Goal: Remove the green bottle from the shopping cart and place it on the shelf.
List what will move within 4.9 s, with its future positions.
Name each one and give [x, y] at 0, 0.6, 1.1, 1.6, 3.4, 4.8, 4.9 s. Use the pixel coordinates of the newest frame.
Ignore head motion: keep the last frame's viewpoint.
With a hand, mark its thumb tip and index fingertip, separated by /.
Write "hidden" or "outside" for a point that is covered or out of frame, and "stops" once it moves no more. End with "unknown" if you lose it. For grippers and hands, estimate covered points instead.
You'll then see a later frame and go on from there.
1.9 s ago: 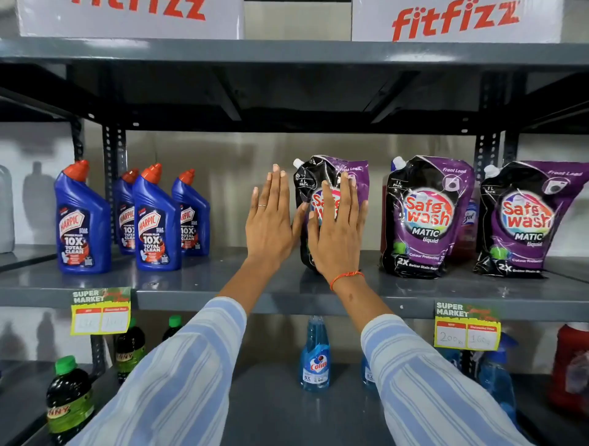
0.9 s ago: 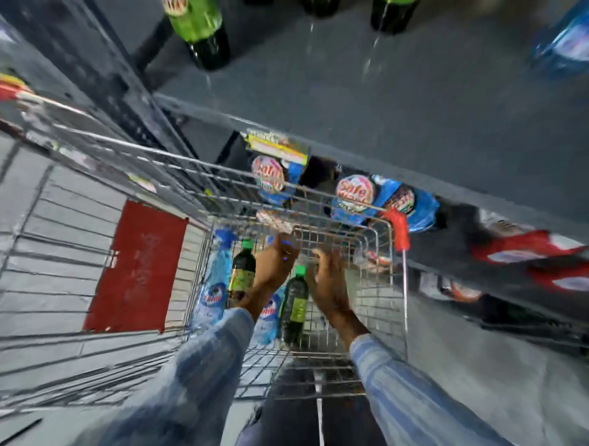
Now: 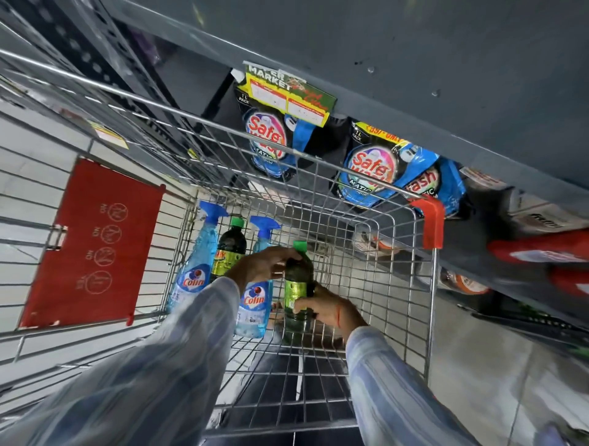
translucent green bottle with green cap: [297, 287] [299, 276] [289, 257] outside outside stops
dark green bottle with green cap: [229, 250] [229, 250] [229, 250] [229, 250] [228, 258] outside outside
left hand: [302, 263]/[303, 259] [304, 250]/[301, 251] [296, 240]/[291, 231] outside [243, 245]/[227, 235] outside outside
right hand: [291, 315]/[287, 296] [291, 305]/[298, 291] [291, 299]/[296, 270] [236, 121]/[289, 66] [213, 286]/[234, 261] [386, 6]/outside outside

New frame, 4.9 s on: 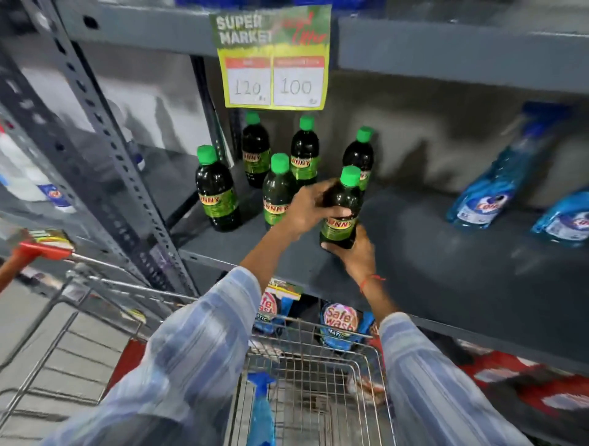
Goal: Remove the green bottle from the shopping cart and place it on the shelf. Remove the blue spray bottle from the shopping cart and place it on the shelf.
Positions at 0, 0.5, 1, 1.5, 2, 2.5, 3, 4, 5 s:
blue Colin spray bottle: [261, 418] [261, 418] [258, 443] [269, 422] [339, 339] [530, 268] outside outside outside
blue Colin spray bottle: [220, 424] [220, 424] [220, 424] [220, 424] [220, 424] [220, 424] [220, 424] [220, 424] [192, 433]
left hand: [345, 218]/[339, 189] [308, 271]/[302, 277] [260, 432]/[248, 442] [268, 415]/[266, 417] [342, 360]/[336, 345] [572, 289]/[562, 273] outside [299, 350]/[305, 349] [199, 431]/[199, 422]
right hand: [322, 245]/[343, 228] [319, 308]/[343, 287] outside outside [348, 391]/[358, 378] [557, 324]/[563, 312] outside [335, 375]/[340, 360] outside

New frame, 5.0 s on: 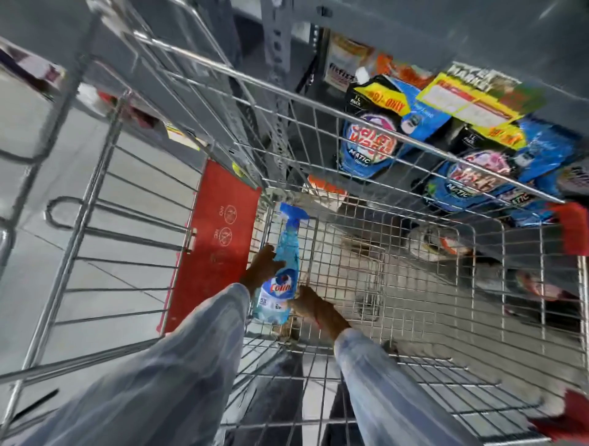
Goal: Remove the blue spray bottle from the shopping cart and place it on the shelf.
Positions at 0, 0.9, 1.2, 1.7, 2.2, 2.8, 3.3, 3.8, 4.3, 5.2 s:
blue Colin spray bottle: [281, 269] outside outside outside outside outside stops
left hand: [282, 266]/[283, 259] [547, 252]/[542, 216] outside unknown
right hand: [284, 301]/[288, 293] [521, 292]/[515, 265] outside outside outside outside outside outside outside outside

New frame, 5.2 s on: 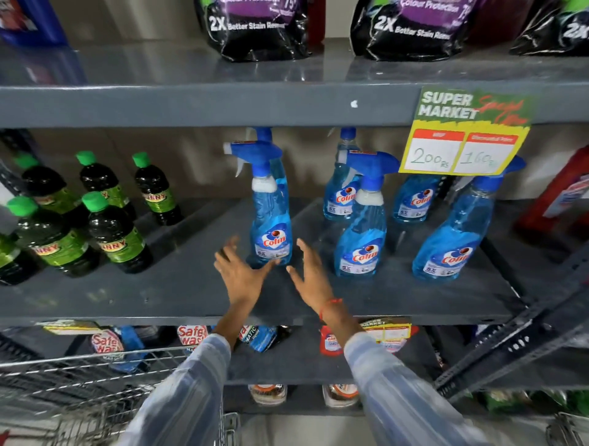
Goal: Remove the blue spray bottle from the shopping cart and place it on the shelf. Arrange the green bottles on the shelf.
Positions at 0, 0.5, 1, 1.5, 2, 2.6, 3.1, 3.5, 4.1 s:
dark green bottle with green cap: [118, 235] [118, 235] [118, 235] [118, 235] [118, 235] [121, 235] [121, 245] [121, 245] [129, 245]
blue Colin spray bottle: [270, 210] [274, 220] [273, 218] [272, 220] [267, 225] stops
left hand: [277, 263]/[240, 243] [272, 280]/[263, 255] [270, 282]/[262, 254] [270, 283]/[261, 255] [255, 285]/[243, 258] [132, 279]/[115, 252] [119, 290]/[117, 262] [117, 292]/[112, 263] [75, 280]/[62, 255]
right hand: [288, 269]/[296, 244] [280, 277]/[290, 255] [277, 278]/[286, 256] [278, 282]/[286, 259] [278, 281]/[299, 260] [141, 276]/[155, 248] [127, 285]/[143, 260] [122, 289]/[144, 257] [80, 279]/[94, 254]

